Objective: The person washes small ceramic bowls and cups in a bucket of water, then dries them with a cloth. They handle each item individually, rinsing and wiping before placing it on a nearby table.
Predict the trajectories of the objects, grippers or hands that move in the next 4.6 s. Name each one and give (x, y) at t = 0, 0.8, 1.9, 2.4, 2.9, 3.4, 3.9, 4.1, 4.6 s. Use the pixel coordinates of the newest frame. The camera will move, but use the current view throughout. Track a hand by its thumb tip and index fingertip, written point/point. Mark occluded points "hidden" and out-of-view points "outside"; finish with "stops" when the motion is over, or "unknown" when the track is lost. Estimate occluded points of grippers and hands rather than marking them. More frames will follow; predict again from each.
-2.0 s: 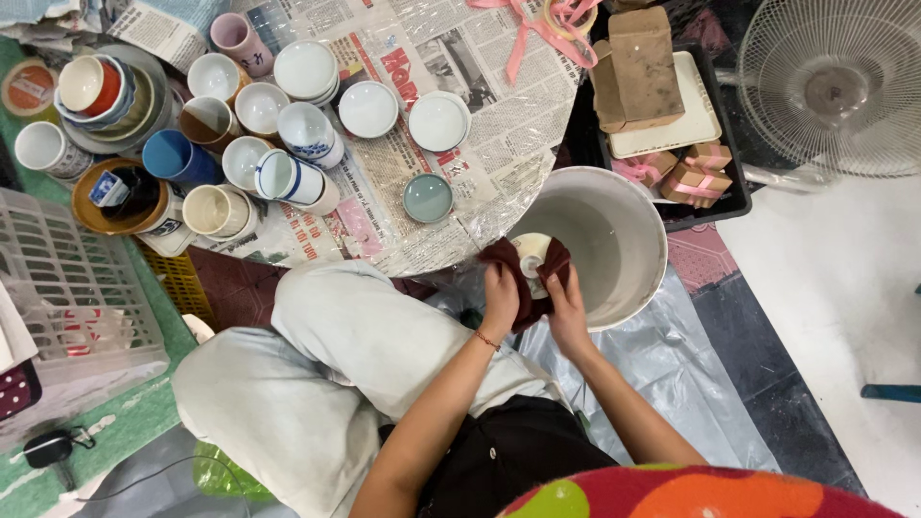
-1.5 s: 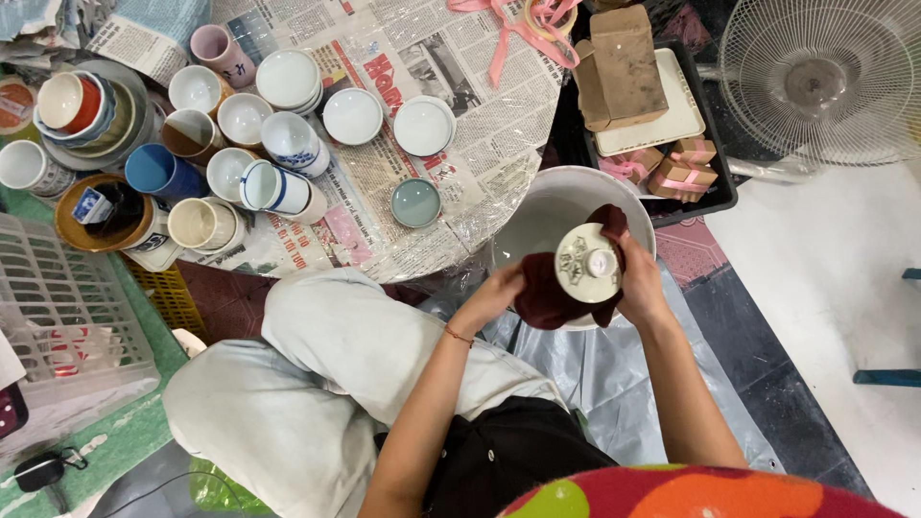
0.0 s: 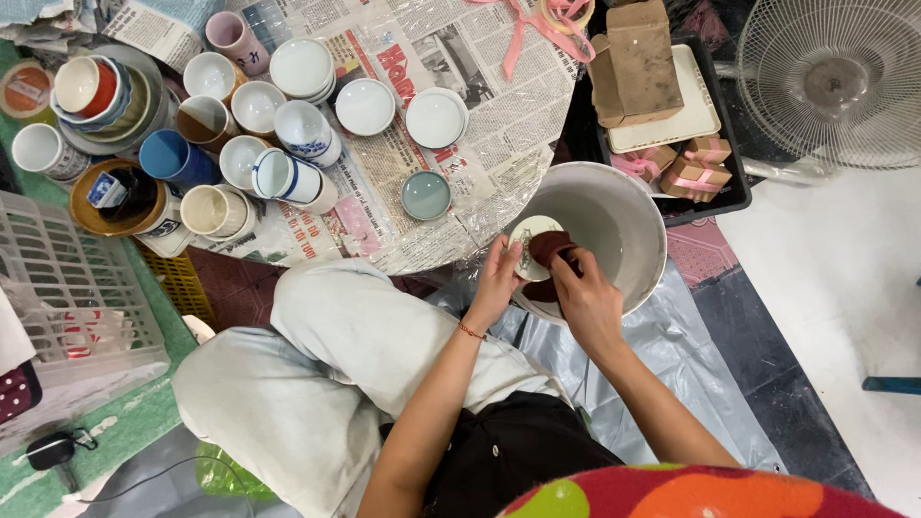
dark maroon cloth: (550, 256) (552, 282) (562, 294) (503, 270) (436, 233) (425, 217) (431, 228) (465, 230) (476, 164)
small cream bowl with dark markings: (534, 246) (539, 257) (531, 251) (457, 209) (369, 114) (357, 108) (349, 110) stops
left hand: (517, 248)/(520, 255) (522, 253)/(523, 262) (497, 244)/(511, 244) (459, 251)/(463, 221) (430, 239)/(448, 218) (420, 235)/(428, 215) (417, 236)/(450, 216) (435, 234)/(474, 211) (434, 200)/(425, 170)
right hand: (556, 276)/(555, 262) (548, 268)/(555, 261) (595, 232)/(589, 234) (483, 221)/(490, 217) (379, 140)/(386, 134) (375, 134)/(380, 135) (394, 193)/(396, 163) (467, 255)/(450, 203) (459, 170)/(465, 134)

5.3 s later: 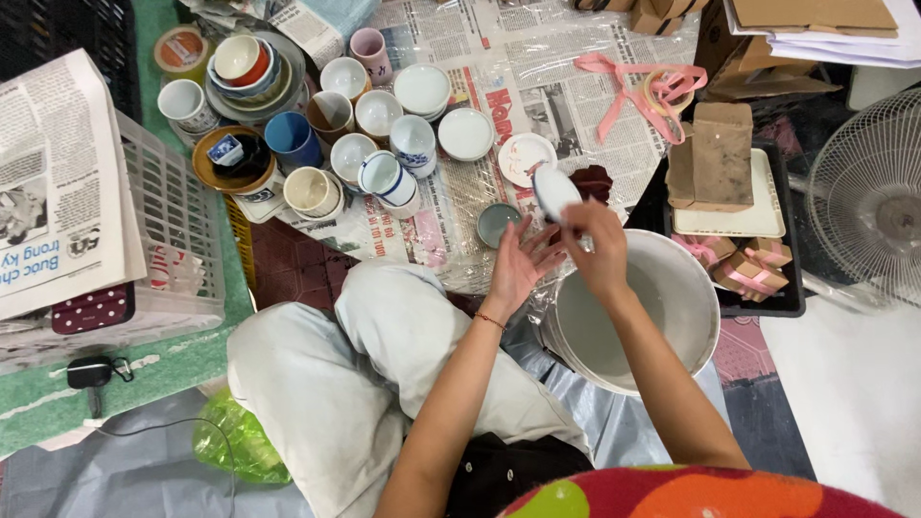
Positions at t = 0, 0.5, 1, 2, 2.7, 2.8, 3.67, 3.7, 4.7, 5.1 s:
small white bowl with blue rim: (557, 194) (606, 297) (600, 313) (599, 302) (597, 306) (601, 309) (583, 303) (582, 305) (599, 304) (597, 308)
left hand: (507, 230)/(534, 222) (593, 304)/(601, 290) (579, 303)/(563, 296) (580, 279)/(599, 294) (577, 283)/(593, 298) (583, 286)/(596, 301) (557, 295)/(554, 303) (557, 295)/(554, 304) (589, 289)/(595, 294) (587, 293)/(592, 293)
right hand: (564, 230)/(569, 218) (622, 338)/(618, 307) (616, 314)/(617, 311) (606, 315)/(626, 291) (593, 346)/(600, 308) (594, 341)/(608, 301) (593, 303)/(594, 302) (592, 304)/(592, 303) (629, 286)/(611, 291) (613, 295)/(605, 304)

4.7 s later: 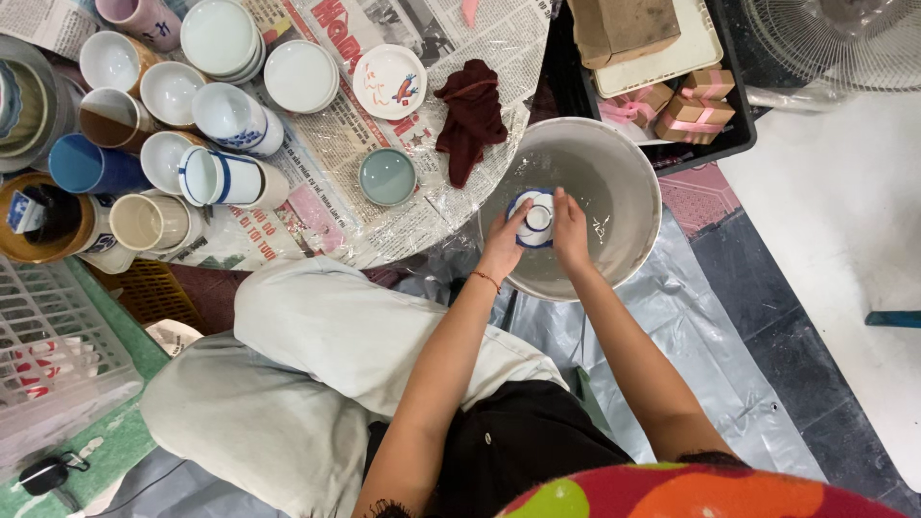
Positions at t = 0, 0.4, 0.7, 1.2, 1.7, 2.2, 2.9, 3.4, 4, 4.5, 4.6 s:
left hand: (521, 202)/(531, 202) (522, 205)/(529, 201) (503, 199)/(517, 202) (519, 201)/(529, 205) (515, 201)/(523, 207) (509, 205)/(521, 210) (498, 210)/(488, 201) (506, 199)/(522, 195) (503, 196)/(528, 193) (511, 201)/(534, 203) (514, 202)/(535, 208)
right hand: (561, 187)/(545, 196) (548, 200)/(544, 210) (539, 207)/(529, 203) (561, 205)/(549, 207) (548, 210)/(556, 201) (554, 198)/(542, 203) (538, 227)/(532, 223) (543, 240)/(535, 236) (547, 267)/(527, 223) (569, 263)/(549, 223) (557, 260)/(540, 219)

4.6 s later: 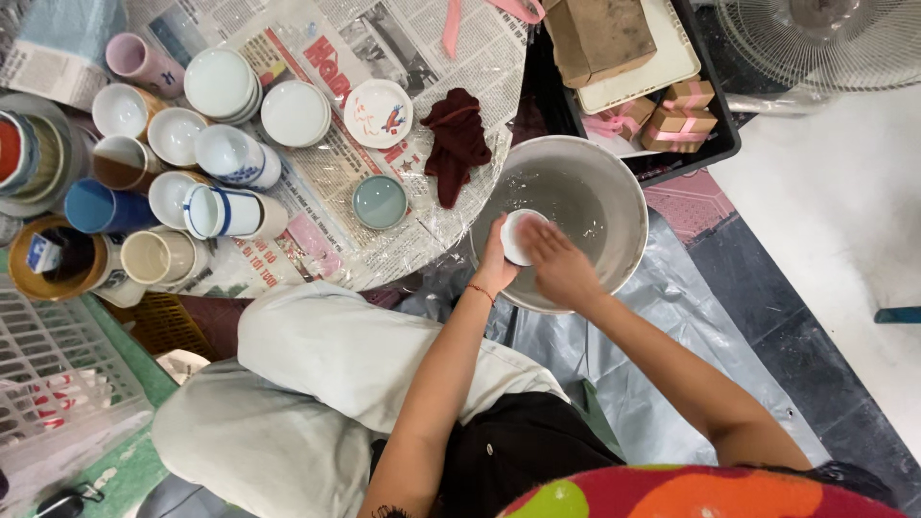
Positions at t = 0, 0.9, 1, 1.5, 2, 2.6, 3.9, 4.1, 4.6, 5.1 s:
dark maroon cloth: (456, 142) (456, 142) (456, 142) (456, 142) (456, 142) (485, 118) (546, 243) (560, 232) (536, 235) (529, 265)
left hand: (502, 216)/(523, 221) (501, 214)/(524, 217) (497, 212)/(520, 216) (507, 214)/(522, 215) (539, 233)/(526, 219) (532, 226)/(520, 215) (533, 225)/(554, 220) (543, 241)/(538, 216) (512, 227)/(549, 215) (512, 263)/(527, 243)
right hand: (545, 270)/(525, 231) (528, 283)/(510, 237) (521, 287)/(499, 244) (545, 240)/(548, 226) (562, 223)/(567, 210) (520, 86)/(522, 72) (564, 236)/(567, 212) (567, 235)/(579, 207) (527, 299)/(519, 282) (507, 319)/(515, 314)

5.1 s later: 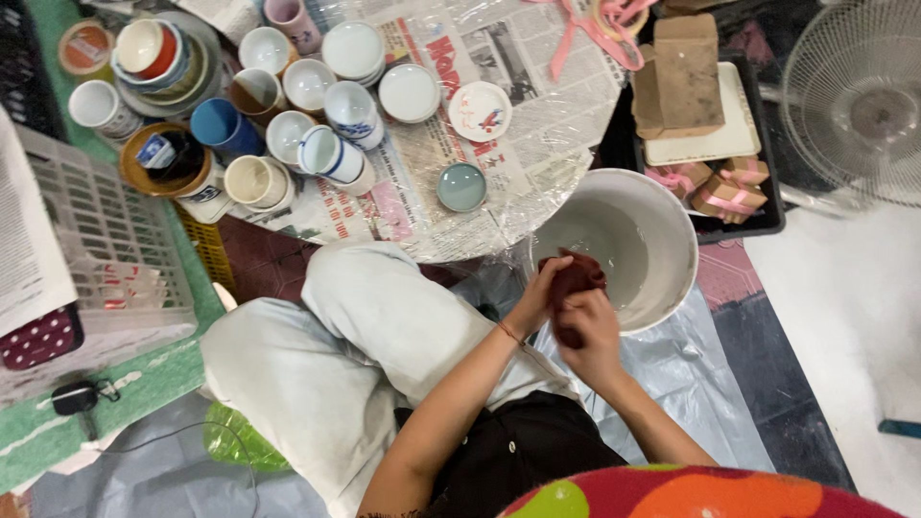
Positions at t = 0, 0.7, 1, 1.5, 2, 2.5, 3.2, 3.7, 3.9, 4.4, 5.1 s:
dark maroon cloth: (576, 282) (582, 252) (639, 233) (572, 268) (550, 261) (540, 254) (544, 235) (538, 243) (550, 237) (530, 280) (533, 282)
small white bowl with blue rim: hidden hidden hidden hidden hidden hidden hidden (522, 231) (530, 230) (547, 246) (593, 239)
left hand: (564, 275)/(578, 262) (589, 309)/(589, 299) (583, 284)/(587, 258) (529, 247)/(568, 242) (507, 241)/(541, 245) (500, 240)/(544, 234) (507, 230)/(539, 227) (492, 227)/(534, 226) (517, 228)/(541, 226) (522, 236)/(538, 240) (497, 231)/(522, 257)
right hand: (553, 322)/(566, 316) (575, 276)/(582, 267) (640, 229)/(657, 228) (538, 325)/(532, 286) (512, 335)/(519, 287) (495, 349)/(515, 282) (486, 305)/(520, 252) (483, 324)/(503, 257) (483, 302)/(534, 246) (545, 280)/(537, 269) (624, 231)/(622, 239)

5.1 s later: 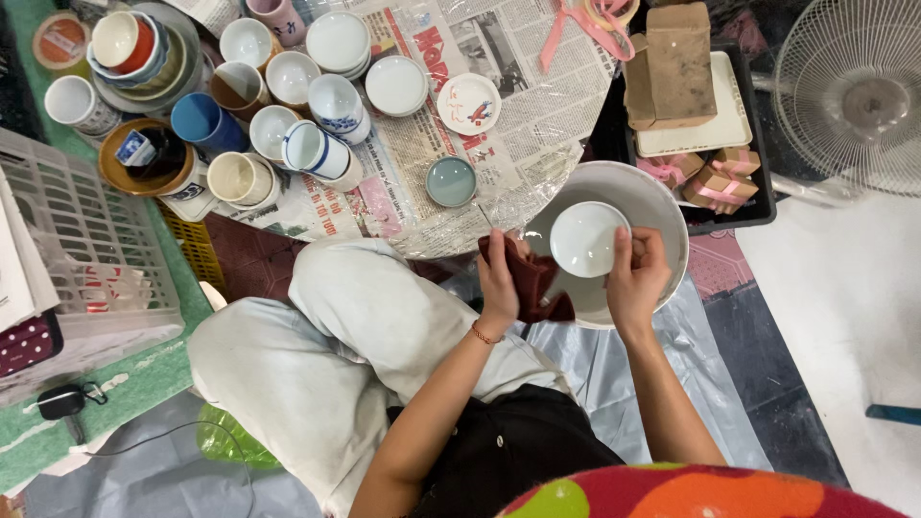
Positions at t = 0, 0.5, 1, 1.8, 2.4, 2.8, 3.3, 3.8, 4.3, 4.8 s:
dark maroon cloth: (530, 282) (573, 258) (531, 268) (591, 237) (537, 273) (509, 241) (528, 264) (536, 263) (527, 263) (524, 262)
small white bowl with blue rim: (590, 239) (562, 244) (536, 250) (530, 261) (513, 260) (500, 275) (499, 265) (496, 257) stops
left hand: (493, 232)/(518, 257) (540, 245)/(538, 205) (495, 249)/(540, 247) (493, 249)/(526, 248) (491, 251)/(525, 232) (481, 255)/(518, 239) (465, 246)/(496, 220) (471, 242)/(491, 211) stops
right hand: (621, 231)/(619, 239) (605, 244)/(594, 242) (562, 273)/(577, 244) (599, 236)/(614, 217) (518, 313)/(535, 292) (493, 255)/(505, 238) (513, 281)/(527, 263) (529, 259)/(537, 241) (521, 274)/(521, 259) (522, 271)/(517, 250)

